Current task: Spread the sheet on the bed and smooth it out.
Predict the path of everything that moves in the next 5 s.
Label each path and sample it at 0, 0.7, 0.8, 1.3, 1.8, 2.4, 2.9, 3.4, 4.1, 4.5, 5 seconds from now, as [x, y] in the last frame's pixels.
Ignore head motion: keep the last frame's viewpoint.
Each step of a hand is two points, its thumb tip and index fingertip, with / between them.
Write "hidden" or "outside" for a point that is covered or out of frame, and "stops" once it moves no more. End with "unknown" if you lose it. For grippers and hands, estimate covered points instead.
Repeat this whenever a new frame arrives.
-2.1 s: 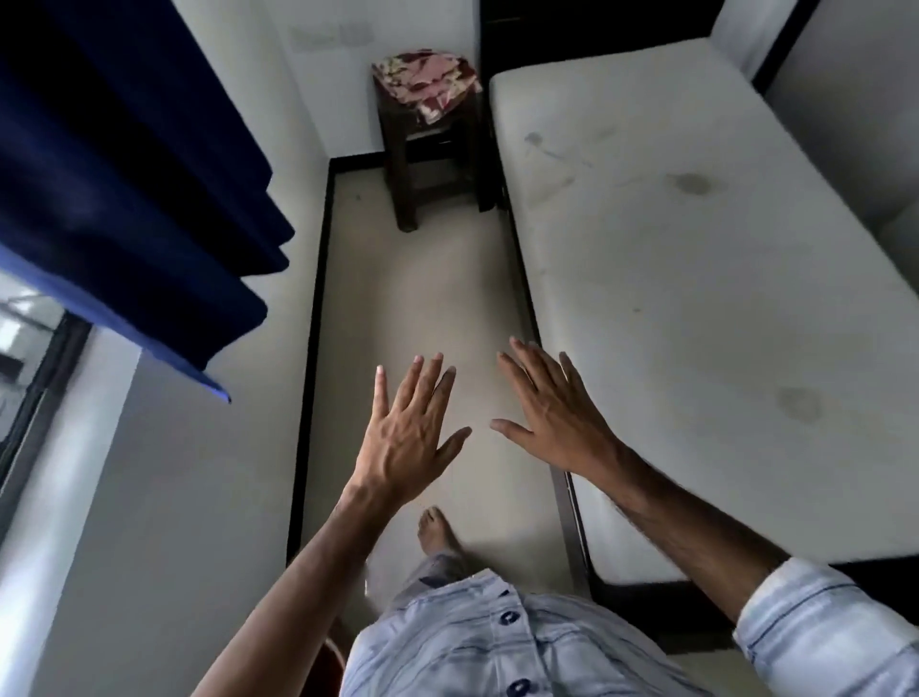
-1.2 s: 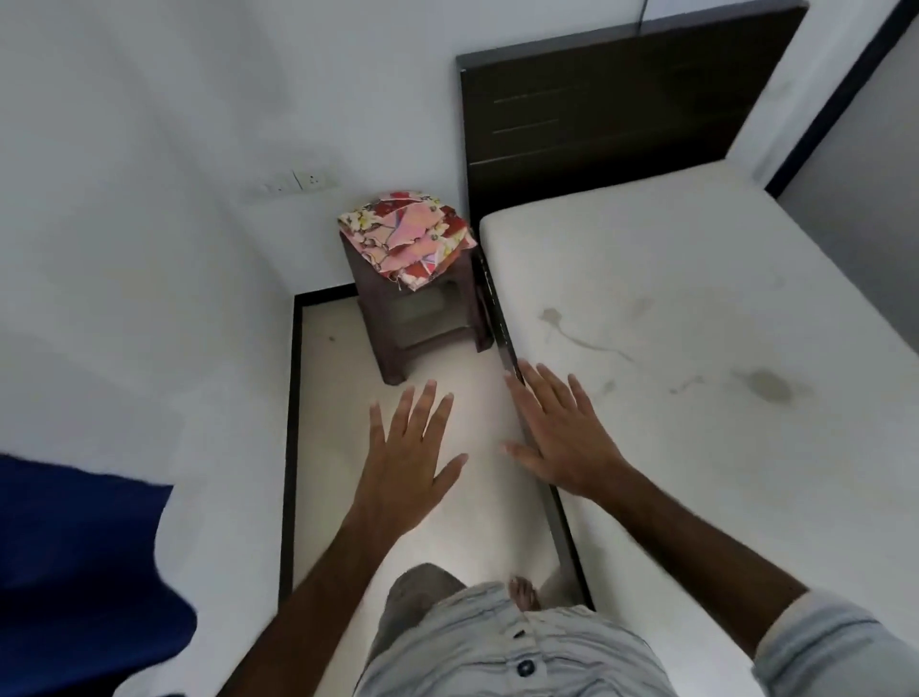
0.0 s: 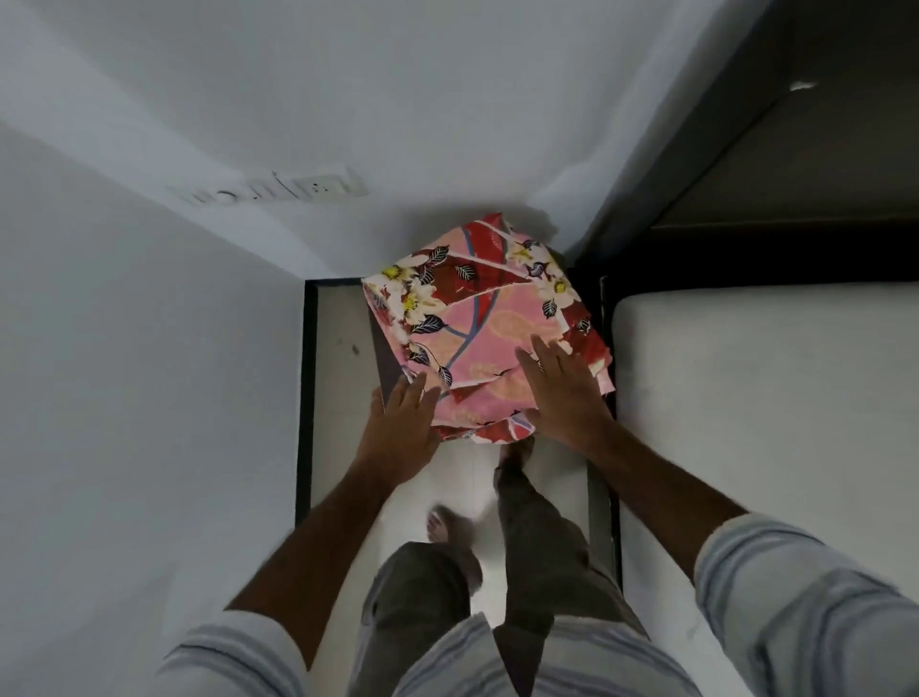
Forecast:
pink and red floral bedsheet: [485, 325] [478, 327] [483, 332] [546, 403] hidden hidden hidden hidden hidden hidden hidden
left hand: [445, 427]/[436, 384] [441, 394]/[425, 330] [440, 372]/[406, 304] [479, 370]/[470, 300] unknown
right hand: [523, 419]/[524, 351] [517, 306]/[503, 288] [536, 282]/[514, 259] [822, 362]/[731, 309] unknown

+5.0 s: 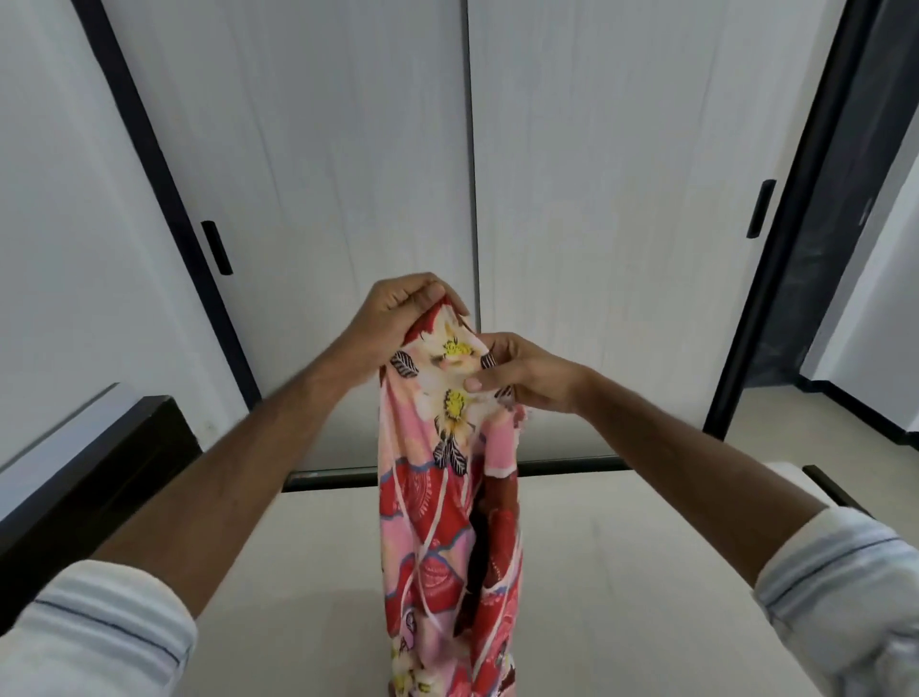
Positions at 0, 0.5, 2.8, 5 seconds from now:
pink and red floral bedsheet: [449, 517] [455, 439] outside hidden
left hand: [442, 288]/[458, 310] [339, 211]/[328, 218] [86, 327]/[112, 353] unknown
right hand: [467, 393]/[442, 379] [563, 217]/[580, 227] outside unknown

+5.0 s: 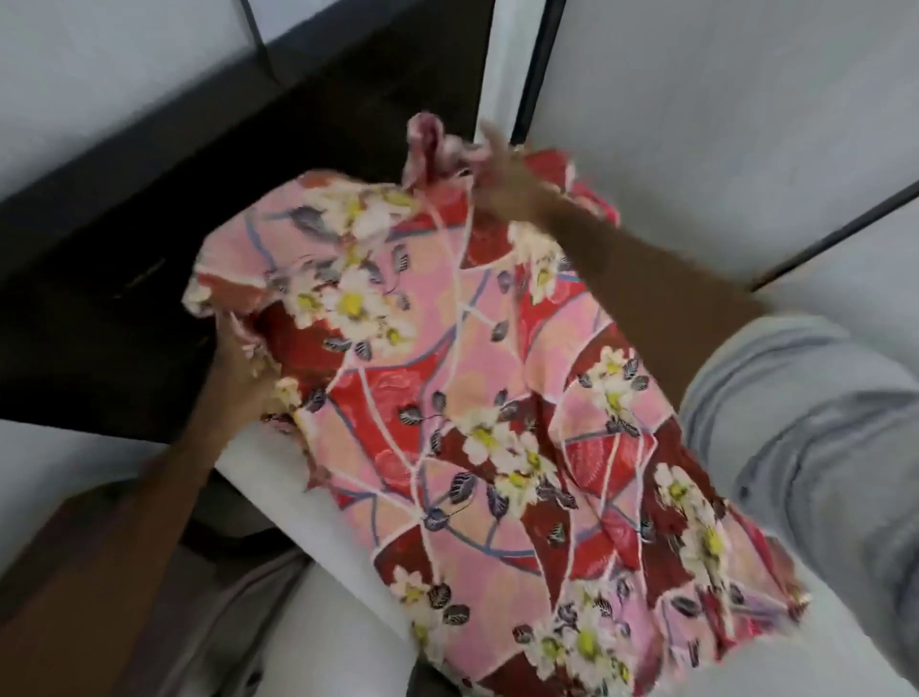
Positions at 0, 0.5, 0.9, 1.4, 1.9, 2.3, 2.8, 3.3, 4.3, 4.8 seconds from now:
pink and red floral bedsheet: hidden [498, 478] [535, 499] [552, 500] [619, 548] [751, 644] [873, 632] hidden outside outside

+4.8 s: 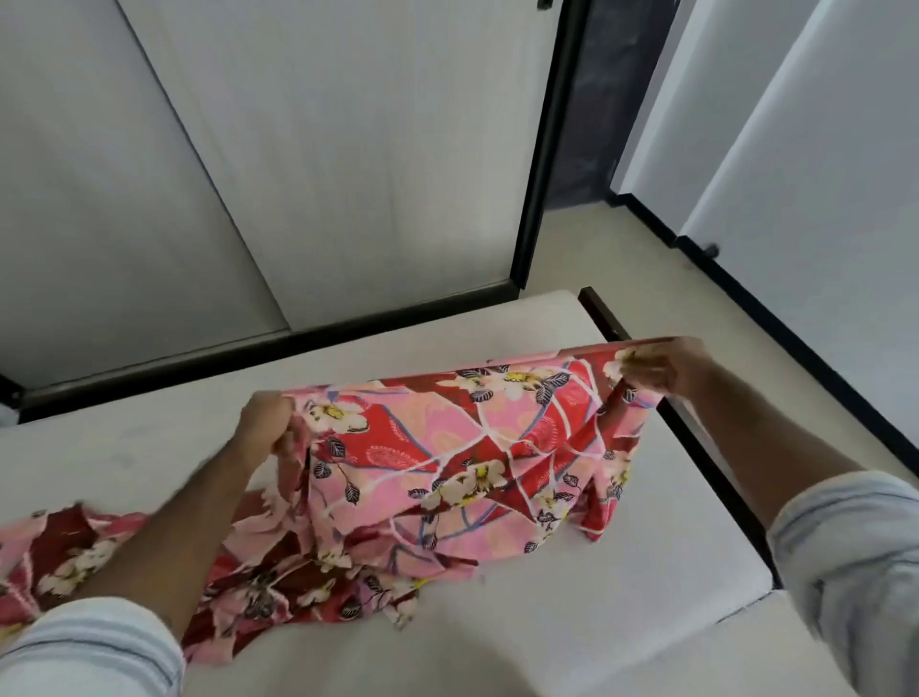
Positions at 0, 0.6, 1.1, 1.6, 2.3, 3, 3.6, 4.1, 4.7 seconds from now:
pink and red floral bedsheet: [388, 510] [408, 414] [436, 424] [476, 415] [465, 429] [486, 452] [462, 509] [512, 510] [553, 505]
left hand: [293, 419]/[307, 426] [441, 448]/[439, 426] [495, 550]/[488, 499] [493, 514]/[492, 508] [494, 510]/[490, 474] [497, 567]/[506, 551] outside outside/[508, 643] [550, 659]/[547, 607]
right hand: [674, 353]/[638, 362] [555, 410]/[539, 378] [578, 466]/[575, 461] [646, 499]/[634, 475] [595, 496]/[594, 495] [654, 543]/[658, 540] [679, 680]/[650, 669] [857, 616]/[830, 588] [787, 613]/[762, 588]

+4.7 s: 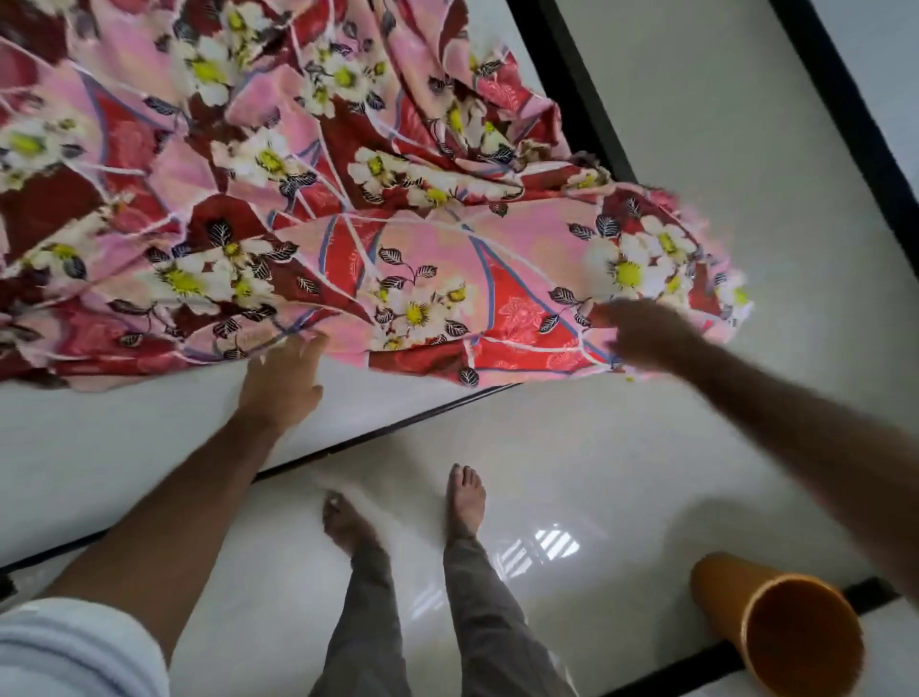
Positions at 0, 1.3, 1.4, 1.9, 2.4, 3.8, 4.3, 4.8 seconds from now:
pink and red floral bedsheet: [309, 201] [129, 313] [81, 329] outside outside outside outside outside
left hand: [310, 394]/[318, 341] [166, 493]/[142, 493] [199, 505]/[178, 502] outside outside outside outside outside
right hand: [618, 342]/[602, 317] [100, 479]/[100, 441] [50, 516]/[60, 461] [105, 583]/[86, 600] outside outside outside outside

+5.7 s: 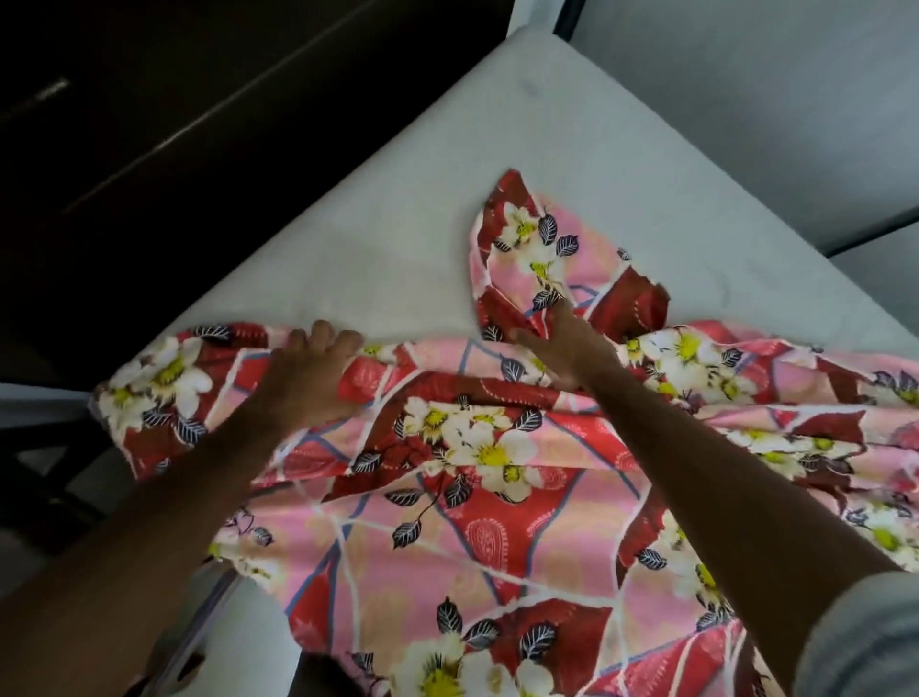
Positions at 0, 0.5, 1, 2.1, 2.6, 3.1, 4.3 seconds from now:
pink and red floral bedsheet: [546, 489] [552, 388] [522, 275] [448, 310] [416, 316] [360, 346] [481, 273]
left hand: [364, 403]/[353, 338] [413, 282]/[405, 232] [362, 166]/[368, 197] [224, 264]/[227, 215] [202, 365]/[166, 356] [95, 377]/[94, 386] [377, 207]/[386, 169]
right hand: [511, 330]/[551, 312] [529, 216]/[531, 222] [544, 69]/[560, 54] [380, 137]/[380, 69] [336, 321]/[357, 289] [318, 312]/[336, 317] [504, 174]/[508, 146]

